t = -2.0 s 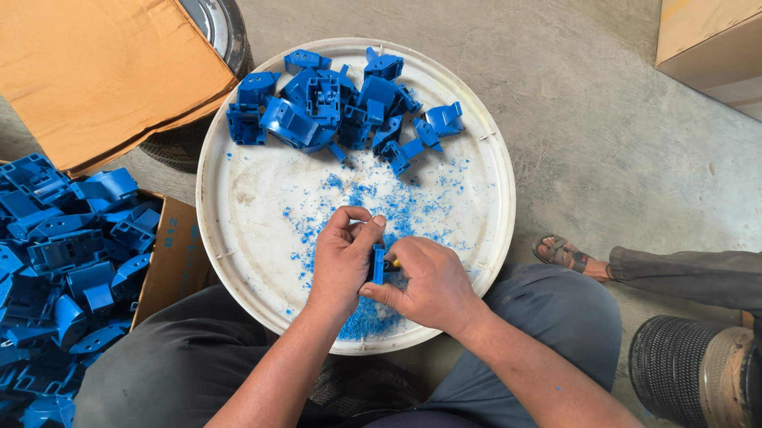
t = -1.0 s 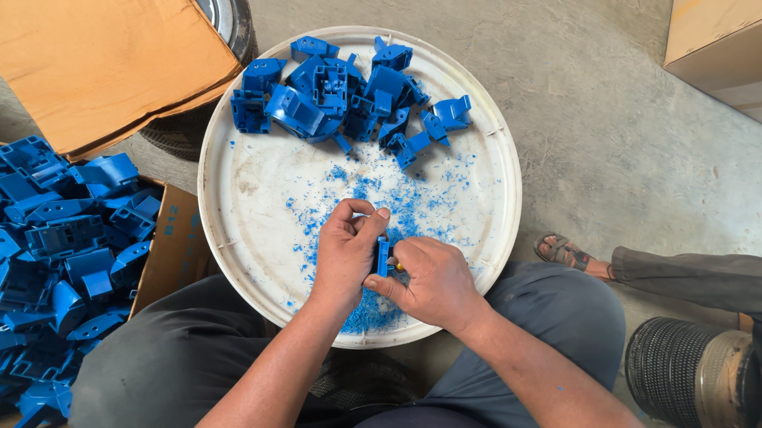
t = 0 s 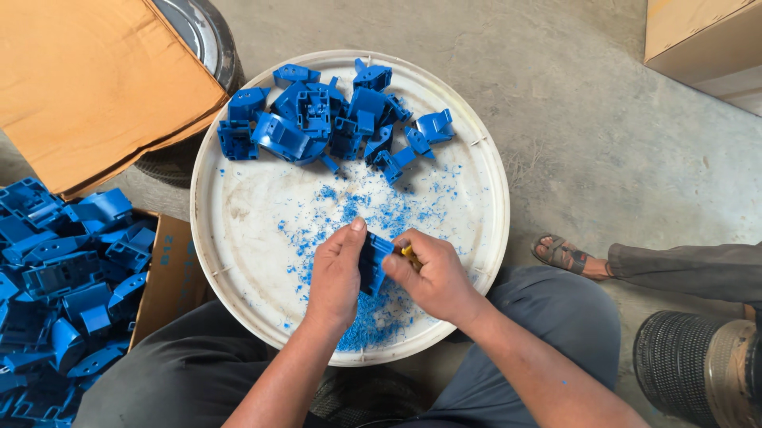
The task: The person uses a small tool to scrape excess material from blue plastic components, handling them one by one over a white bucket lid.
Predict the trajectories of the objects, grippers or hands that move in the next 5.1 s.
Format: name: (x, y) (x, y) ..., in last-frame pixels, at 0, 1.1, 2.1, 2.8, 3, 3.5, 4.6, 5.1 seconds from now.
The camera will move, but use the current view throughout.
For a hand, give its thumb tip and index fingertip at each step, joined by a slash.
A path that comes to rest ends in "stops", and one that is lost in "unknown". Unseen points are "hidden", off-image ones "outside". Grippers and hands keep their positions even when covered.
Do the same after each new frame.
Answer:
yellow utility knife: (411, 256) (397, 269) (398, 263) (395, 277) hidden hidden hidden hidden
left hand: (356, 222)/(365, 249) (360, 227)/(362, 259) (361, 248)/(365, 249) (359, 231)/(360, 241) (340, 218)/(351, 241) (346, 217)/(343, 246) (351, 218)/(348, 250) (352, 214)/(360, 233)
right hand: (381, 268)/(395, 256) (365, 287)/(405, 281) (366, 275)/(398, 275) (370, 280)/(392, 280) (384, 261)/(381, 268) (373, 275)/(371, 266) (370, 275)/(371, 259) (397, 243)/(388, 232)

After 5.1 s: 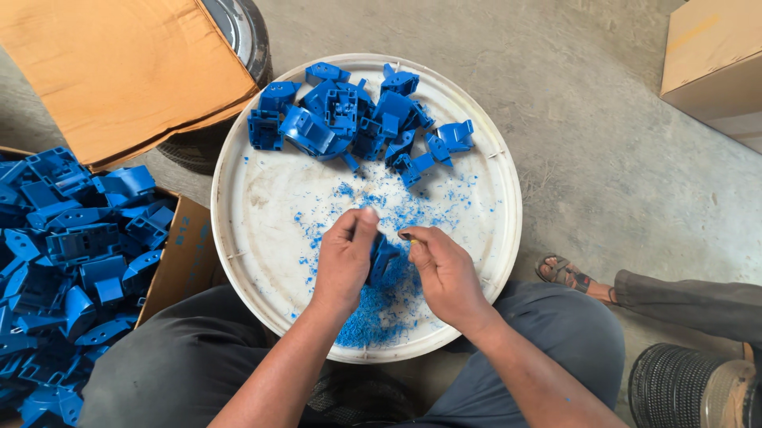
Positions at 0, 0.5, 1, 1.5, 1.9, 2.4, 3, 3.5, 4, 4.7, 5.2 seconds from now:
yellow utility knife: hidden (415, 257) (409, 261) (403, 265) (402, 271) (403, 272) (399, 278) (400, 279) (401, 284) (410, 270) (409, 276)
left hand: (372, 213)/(377, 232) (387, 221)/(383, 246) (390, 225)/(384, 249) (387, 223)/(383, 248) (387, 223)/(382, 247) (382, 223)/(378, 247) (380, 221)/(375, 245) (377, 218)/(375, 244) (367, 216)/(369, 242) (353, 216)/(365, 234) (352, 215)/(365, 237)
right hand: (414, 245)/(405, 233) (377, 295)/(404, 256) (373, 299)/(403, 260) (369, 304)/(402, 267) (368, 301)/(402, 274) (369, 302)/(403, 278) (367, 300)/(401, 281) (368, 300)/(402, 284) (370, 296)/(412, 289) (380, 279)/(411, 279) (381, 279)/(411, 284)

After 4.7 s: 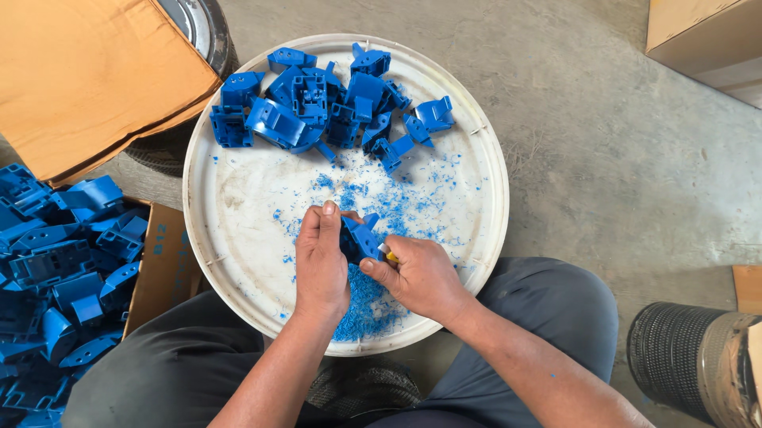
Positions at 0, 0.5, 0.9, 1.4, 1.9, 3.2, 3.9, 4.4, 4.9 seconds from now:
blue plastic component: (361, 239) (360, 239) (367, 252) (368, 256) (357, 245) (363, 244) (362, 247) (359, 244) (363, 240)
yellow utility knife: (392, 257) (391, 263) (398, 257) (408, 249) (399, 268) (387, 249) (391, 264) (394, 255) (394, 247)
left hand: (326, 206)/(341, 224) (326, 204)/(342, 227) (347, 206)/(354, 232) (359, 210)/(359, 236) (340, 198)/(346, 227) (350, 203)/(344, 229) (362, 207)/(351, 229) (348, 200)/(344, 224) (354, 207)/(352, 218)
right hand: (361, 269)/(395, 266) (361, 269)/(395, 271) (389, 236)/(400, 238) (382, 241)/(395, 243) (374, 265)/(387, 263) (357, 277)/(383, 248) (360, 278)/(401, 277) (363, 277)/(397, 265) (364, 273)/(388, 252)

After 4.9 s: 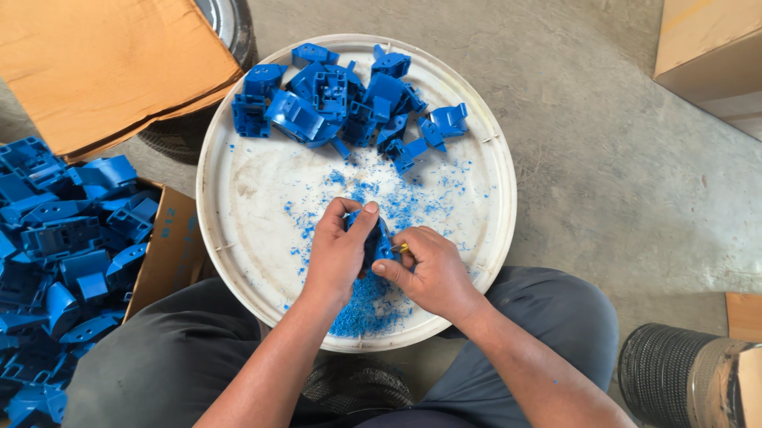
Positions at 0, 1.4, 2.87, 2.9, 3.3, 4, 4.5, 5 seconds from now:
blue plastic component: (375, 239) (364, 241) (348, 225) (347, 226) (354, 233) (364, 243) stops
yellow utility knife: (405, 247) (398, 266) (401, 240) (399, 238) (371, 264) (358, 277) (379, 268) (365, 275)
left hand: (368, 205)/(365, 216) (329, 192)/(357, 217) (334, 196)/(340, 205) (335, 197)/(339, 205) (346, 211)/(341, 205) (355, 220)/(351, 218) stops
right hand: (374, 271)/(398, 252) (366, 279)/(404, 275) (398, 247)/(381, 231) (401, 245)/(381, 230) (377, 273)/(359, 272) (363, 281)/(351, 283) (379, 279)/(369, 270) (368, 286)/(356, 279)

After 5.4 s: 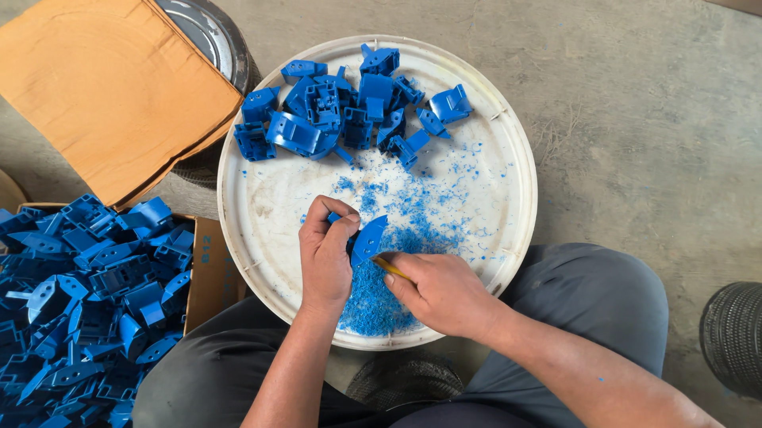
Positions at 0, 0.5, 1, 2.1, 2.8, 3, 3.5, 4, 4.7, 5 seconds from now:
yellow utility knife: (391, 267) (389, 261) (391, 262) (415, 265) (385, 264) (382, 266) (386, 259) (389, 263) (391, 256) (392, 256)
right hand: (389, 280)/(383, 268) (390, 276)/(386, 260) (391, 277)/(398, 272) (400, 247)/(393, 261) (386, 271)/(378, 279) (384, 274)/(374, 284) (387, 269)/(381, 254) (387, 273)/(381, 260) (391, 267)/(386, 261) (388, 268)/(382, 251)

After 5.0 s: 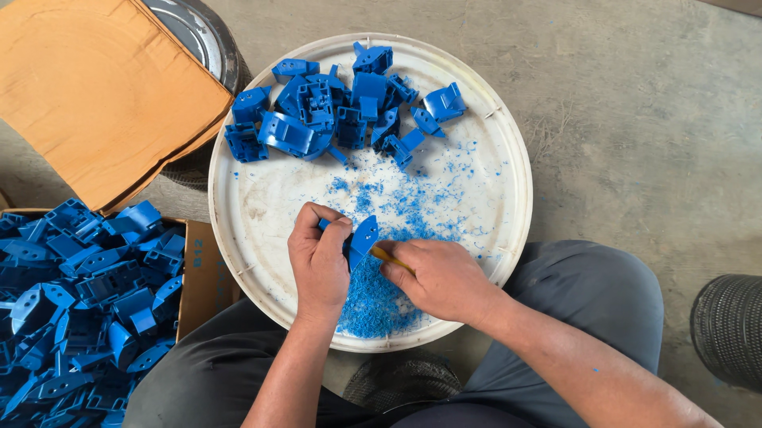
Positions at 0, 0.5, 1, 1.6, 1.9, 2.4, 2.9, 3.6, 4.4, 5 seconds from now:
blue plastic component: (362, 240) (362, 242) (358, 238) (379, 236) (372, 234) (366, 251) stops
yellow utility knife: (388, 257) (388, 258) (393, 261) (425, 252) (419, 248) (402, 260) (400, 262) (399, 265) (393, 261) (393, 258)
left hand: (342, 223)/(340, 228) (344, 224)/(342, 229) (340, 219)/(337, 227) (353, 220)/(369, 212) (401, 257)/(376, 213) (397, 292)/(384, 236) (389, 291)/(385, 245) (393, 290)/(388, 248) (402, 279)/(386, 244) (407, 270)/(384, 239)
right hand: (384, 269)/(377, 252) (383, 268)/(378, 252) (390, 271)/(386, 257) (402, 240)/(410, 257) (407, 240)/(400, 258) (401, 269)/(403, 259) (398, 274)/(403, 261) (395, 273)/(403, 262) (397, 271)/(401, 253) (404, 265)/(400, 249)

